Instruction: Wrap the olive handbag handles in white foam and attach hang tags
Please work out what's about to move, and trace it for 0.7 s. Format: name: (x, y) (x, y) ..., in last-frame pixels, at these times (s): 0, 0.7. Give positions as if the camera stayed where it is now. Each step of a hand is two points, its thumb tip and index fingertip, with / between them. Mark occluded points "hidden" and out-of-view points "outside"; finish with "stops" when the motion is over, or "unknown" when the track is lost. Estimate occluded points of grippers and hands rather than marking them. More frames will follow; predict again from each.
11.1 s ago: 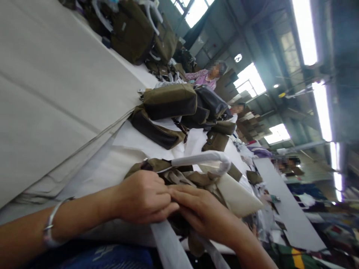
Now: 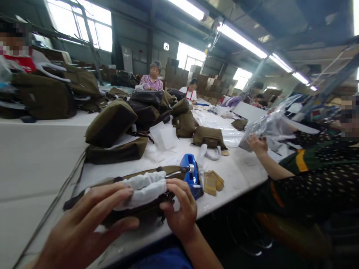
olive handbag with white-wrapped handles: (132, 200) (139, 207)
left hand: (122, 207)/(129, 190) (123, 178)/(122, 170)
right hand: (169, 196)/(170, 184) (170, 184)/(165, 176)

